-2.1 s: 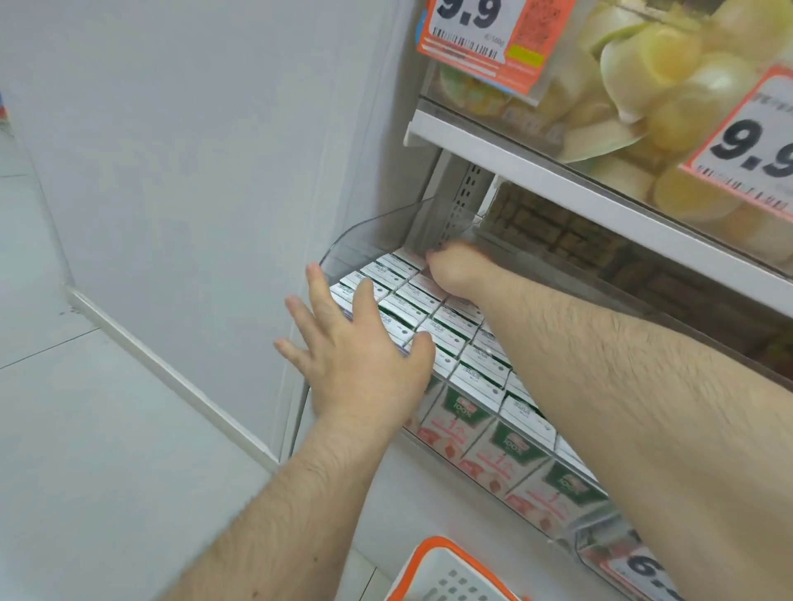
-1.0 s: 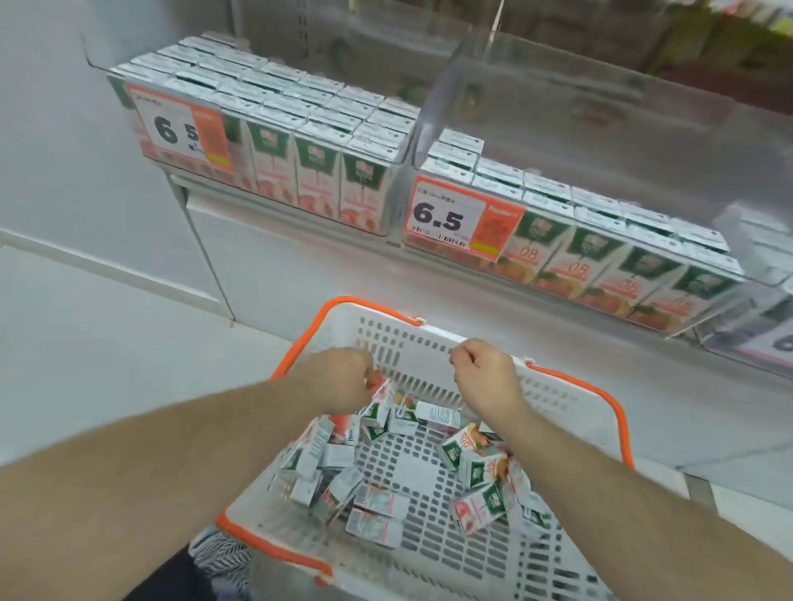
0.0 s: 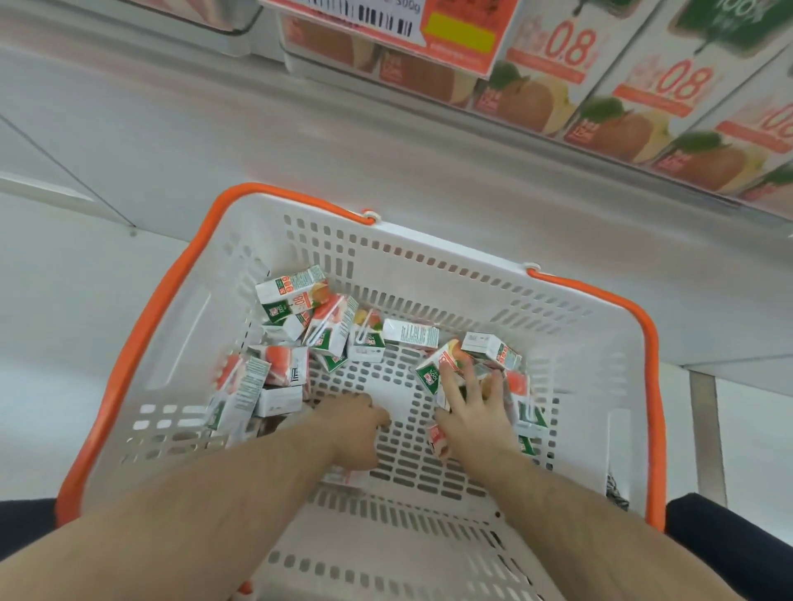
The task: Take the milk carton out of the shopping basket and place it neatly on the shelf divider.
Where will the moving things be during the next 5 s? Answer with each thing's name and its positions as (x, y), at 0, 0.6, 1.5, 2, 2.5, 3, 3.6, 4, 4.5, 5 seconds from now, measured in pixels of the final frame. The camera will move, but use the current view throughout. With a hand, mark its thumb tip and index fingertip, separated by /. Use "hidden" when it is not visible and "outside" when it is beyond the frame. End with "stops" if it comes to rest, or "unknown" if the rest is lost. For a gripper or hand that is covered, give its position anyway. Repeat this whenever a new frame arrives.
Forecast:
pink peach drink carton: (440, 441) (435, 359) hidden hidden hidden hidden hidden hidden hidden hidden
green and orange drink carton: (456, 390) (475, 385) (630, 336) (672, 266) outside hidden hidden hidden outside outside
left hand: (372, 452)/(392, 417) (454, 411)/(459, 366) (469, 397)/(518, 369) (524, 421)/(541, 306) (537, 321)/(551, 171) (582, 232)/(538, 21) unknown
right hand: (467, 440)/(451, 412) (410, 381)/(423, 363) outside/(657, 12) unknown

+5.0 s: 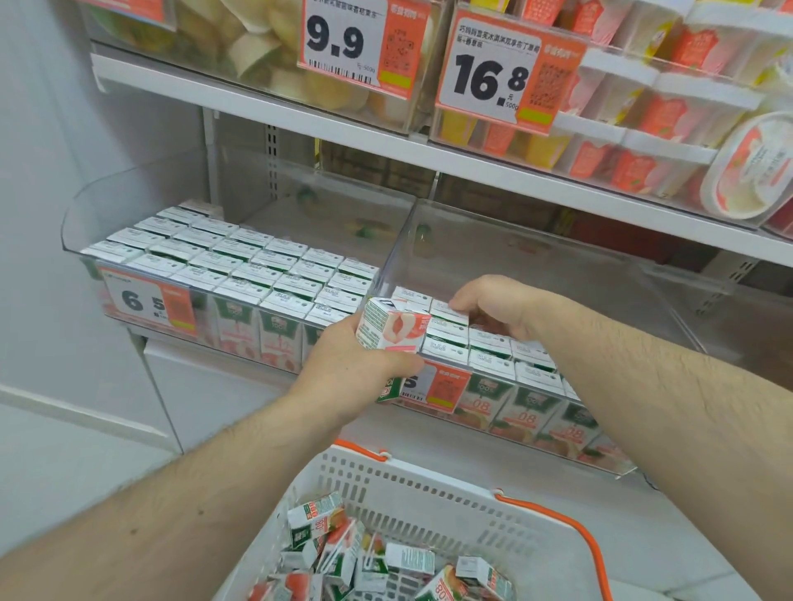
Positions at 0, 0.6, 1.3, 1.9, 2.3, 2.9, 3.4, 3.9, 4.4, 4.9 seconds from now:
pink peach drink carton: (393, 335) (379, 341) (371, 340) (340, 339) (341, 343) (270, 198) (230, 213) (228, 217) stops
left hand: (422, 365)/(415, 335) (413, 357)/(408, 334) (371, 381)/(383, 323) (360, 362)/(354, 306) (336, 344)/(353, 282) (257, 262)/(222, 228) (251, 262)/(216, 230) (250, 260)/(217, 228) (256, 239)/(229, 201) (374, 437)/(366, 443)
right hand: (453, 313)/(448, 322) (471, 270)/(458, 296) (388, 326)/(381, 274) (363, 367)/(395, 279) (349, 356)/(350, 257) (275, 203)/(273, 178) (239, 227)/(244, 227) (235, 223)/(235, 234) (257, 195)/(262, 224) (377, 396)/(379, 434)

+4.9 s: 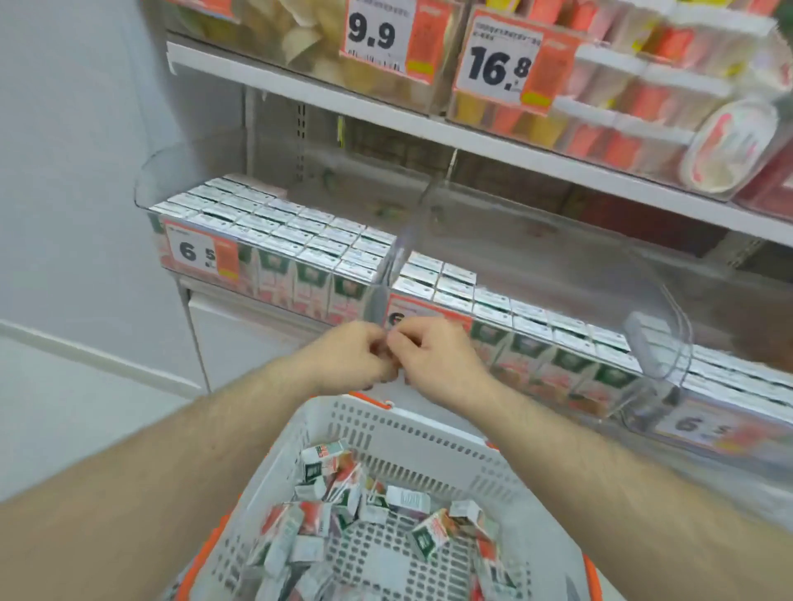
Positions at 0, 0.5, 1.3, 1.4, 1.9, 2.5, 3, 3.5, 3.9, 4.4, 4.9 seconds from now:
green and orange drink carton: (432, 533) (432, 533) (444, 523) (444, 528) (432, 510) (403, 407) (356, 418) (310, 368) (235, 310) hidden hidden
pink peach drink carton: (496, 576) (496, 576) (489, 532) (488, 526) (484, 499) (497, 404) (465, 372) (395, 308) (304, 173) (310, 174) (292, 197)
left hand: (391, 370)/(385, 372) (421, 499)/(429, 504) (417, 549)/(442, 520) (417, 556)/(438, 526) (434, 485)/(431, 469) (388, 374)/(408, 359) (453, 395)/(461, 349) (404, 336)/(420, 297) (302, 228)/(265, 191) (294, 238)/(261, 218) (289, 239)/(270, 222)
right hand: (395, 336)/(396, 363) (455, 496)/(457, 513) (480, 588)/(470, 551) (478, 568)/(475, 560) (502, 503)/(471, 484) (494, 405)/(508, 352) (441, 387)/(465, 297) (390, 347)/(408, 264) (314, 205)/(313, 158) (306, 191)/(320, 171) (299, 210)/(305, 215)

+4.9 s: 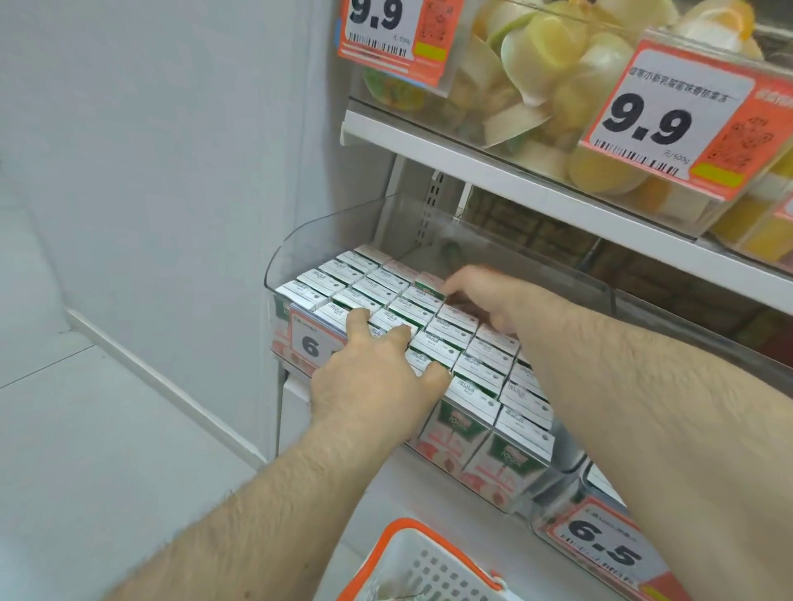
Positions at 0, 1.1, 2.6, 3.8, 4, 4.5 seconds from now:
green and orange drink carton: hidden (463, 511) outside (717, 481) stops
left hand: (435, 357)/(407, 321) (454, 332)/(478, 347) (790, 591)/(772, 560) (621, 553)/(646, 519) (619, 557)/(643, 518) outside
right hand: (434, 299)/(437, 304) (588, 372)/(565, 388) outside (722, 486)/(725, 493) (726, 484)/(723, 495) outside

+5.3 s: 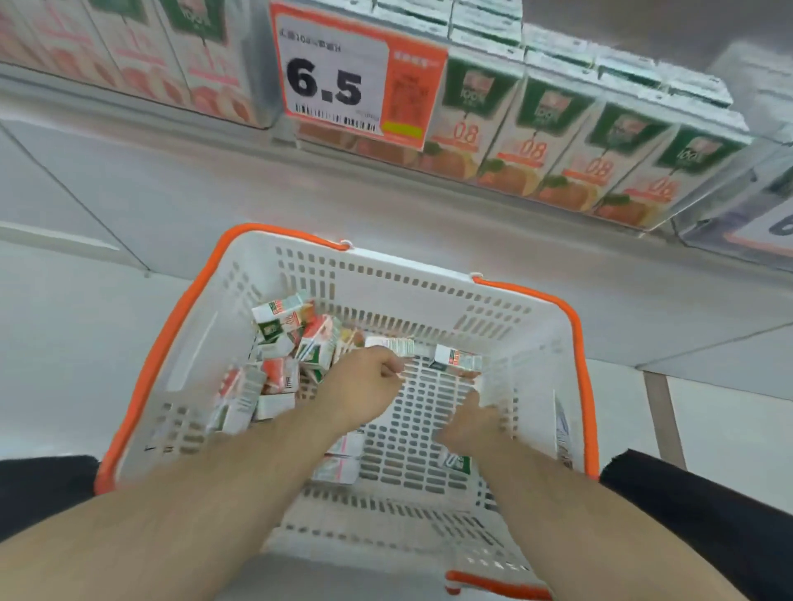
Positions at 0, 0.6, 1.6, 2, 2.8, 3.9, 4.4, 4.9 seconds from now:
green and orange drink carton: (457, 361) (444, 353) (448, 313) (528, 273) hidden (554, 22) (549, 29) outside
peach drink carton with straw: (456, 460) hidden (322, 268) (315, 254) hidden (447, 102) (447, 106) (427, 33)
left hand: (394, 371)/(404, 366) (396, 390)/(404, 389) (351, 216)/(367, 228) (444, 274)/(429, 228) (543, 20)/(564, 11) (446, 192)/(433, 143) (452, 189)/(438, 143) (448, 130)/(438, 78)
right hand: (439, 431)/(475, 387) (432, 390)/(456, 355) (439, 292)/(436, 294) (477, 277)/(479, 225) (561, 43)/outside (539, 9)/(521, 41) (524, 17)/(515, 59) outside

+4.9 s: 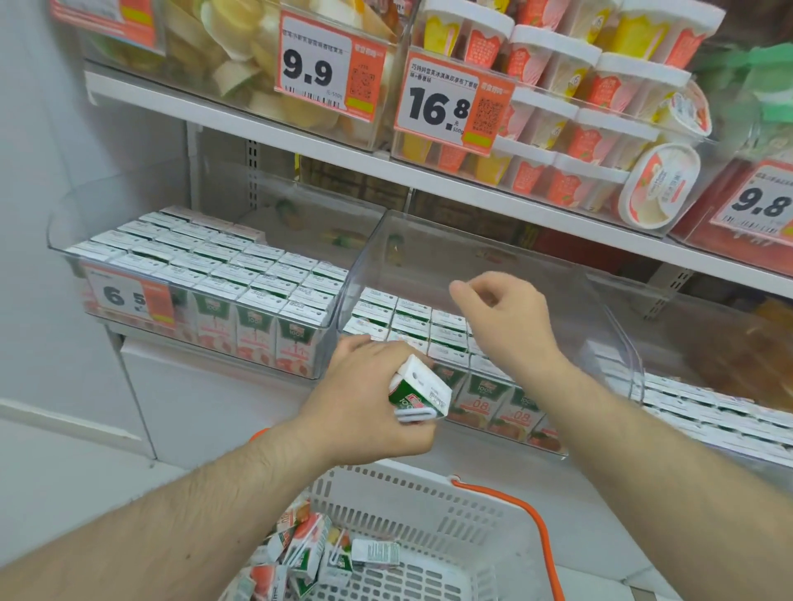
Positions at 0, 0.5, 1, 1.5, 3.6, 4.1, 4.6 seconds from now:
peach drink carton with straw: (420, 389) (358, 376) (296, 368) (268, 311) (273, 241) stops
left hand: (430, 419)/(424, 388) (384, 417)/(364, 377) (270, 361)/(329, 366) (275, 349)/(276, 288) (249, 267)/(249, 245) (305, 365)/(309, 359) (291, 537)/(297, 526)
right hand: (459, 279)/(459, 302) (344, 377)/(350, 369) (317, 318)/(297, 308) (251, 346)/(258, 255) (289, 219)/(277, 220) (309, 296)/(289, 303) (377, 491)/(366, 496)

